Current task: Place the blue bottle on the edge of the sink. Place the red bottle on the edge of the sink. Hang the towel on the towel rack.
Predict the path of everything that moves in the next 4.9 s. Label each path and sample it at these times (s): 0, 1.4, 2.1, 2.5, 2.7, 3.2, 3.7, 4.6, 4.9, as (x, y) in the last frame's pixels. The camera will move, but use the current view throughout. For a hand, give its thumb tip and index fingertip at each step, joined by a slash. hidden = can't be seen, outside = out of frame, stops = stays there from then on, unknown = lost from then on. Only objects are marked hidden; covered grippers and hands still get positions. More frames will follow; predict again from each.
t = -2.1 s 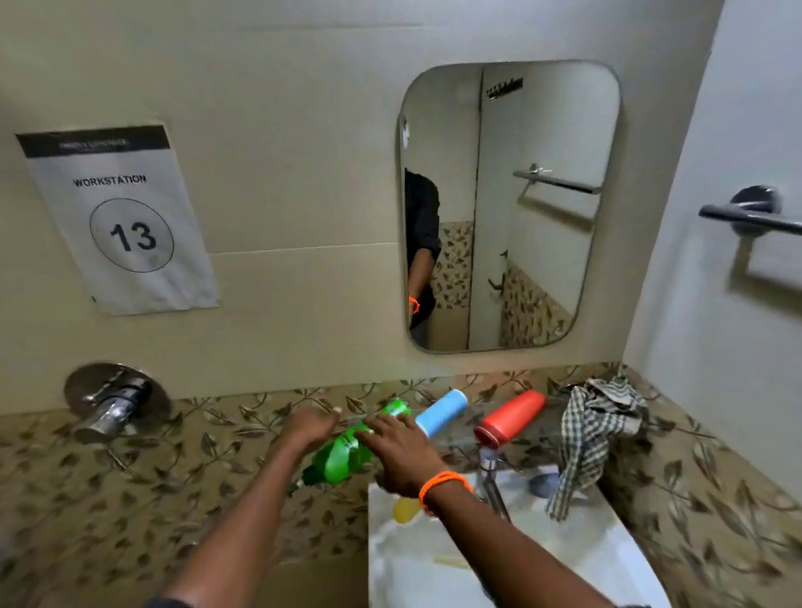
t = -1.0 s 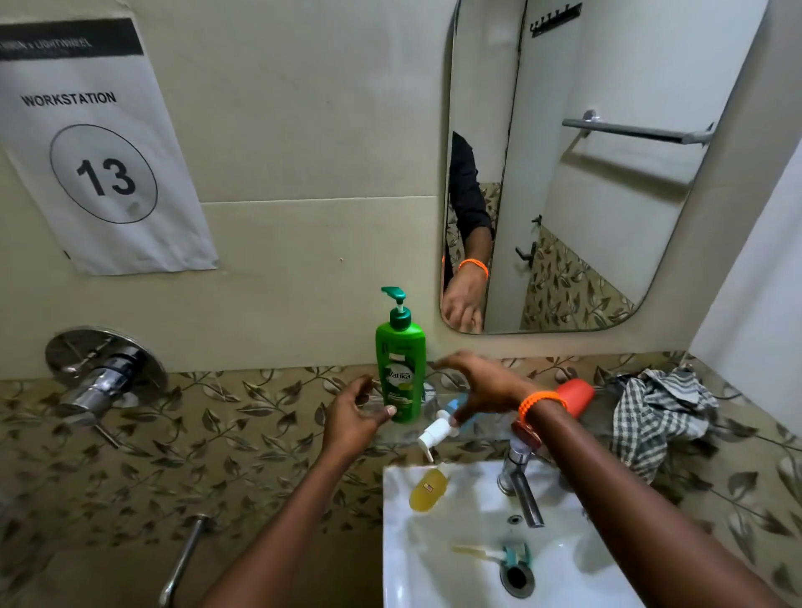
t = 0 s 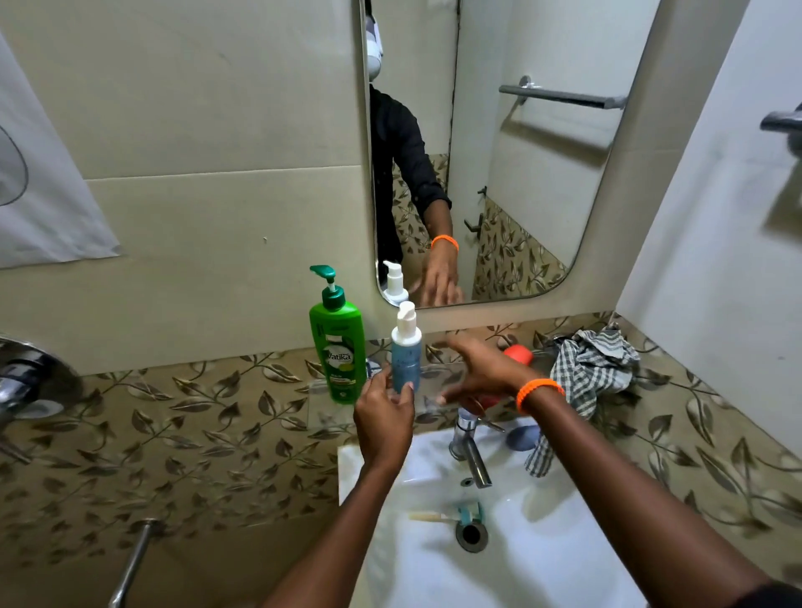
checkered towel: (586, 374) (579, 378) (633, 390) (601, 500) (618, 492) outside outside outside outside
left hand: (408, 385)/(395, 372) (502, 412)/(483, 392) (647, 409)/(659, 414) (731, 384)/(742, 400) outside/(776, 407) (801, 218)/(780, 193) outside outside outside
right hand: (438, 401)/(432, 342) (551, 373)/(576, 371) (710, 327)/(689, 336) (754, 468)/(766, 424) outside outside unknown

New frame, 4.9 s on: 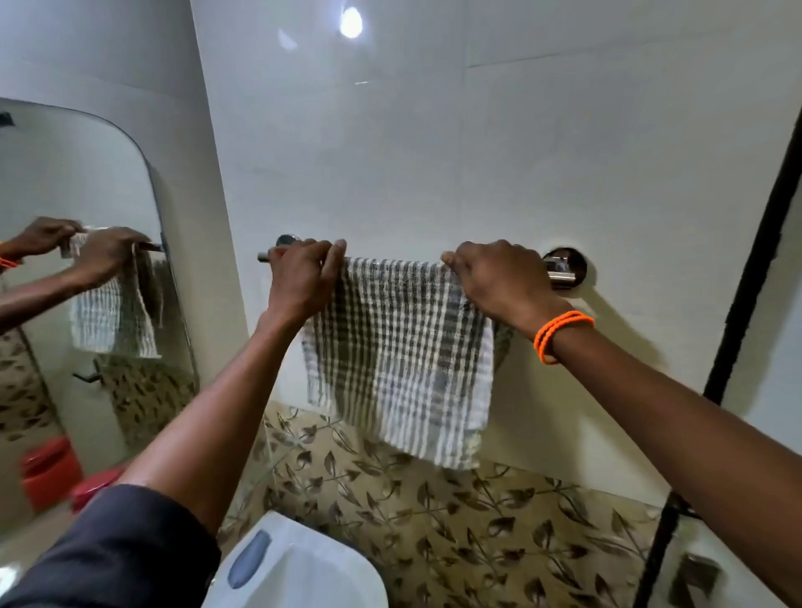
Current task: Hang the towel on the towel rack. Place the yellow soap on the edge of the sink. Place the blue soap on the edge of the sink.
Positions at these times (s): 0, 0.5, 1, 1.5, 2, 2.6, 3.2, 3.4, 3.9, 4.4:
checkered towel: (399, 355) (410, 348) (381, 335) stops
small blue soap tube: (249, 559) (249, 559) (249, 559) (249, 559) (249, 559) (249, 559) (243, 564) (237, 572) (246, 550) (246, 554)
left hand: (340, 242)/(324, 276) (314, 246)/(312, 259) (299, 280)/(295, 283) (188, 589)/outside outside outside outside/(260, 602) (266, 589)/(241, 567) (236, 578)/(218, 565) outside
right hand: (447, 253)/(464, 265) (462, 226)/(479, 240) (326, 326)/(342, 337) (223, 549)/(233, 551) outside outside (261, 571)/(242, 547) (246, 571)/(233, 559) (250, 576)/(244, 558) outside

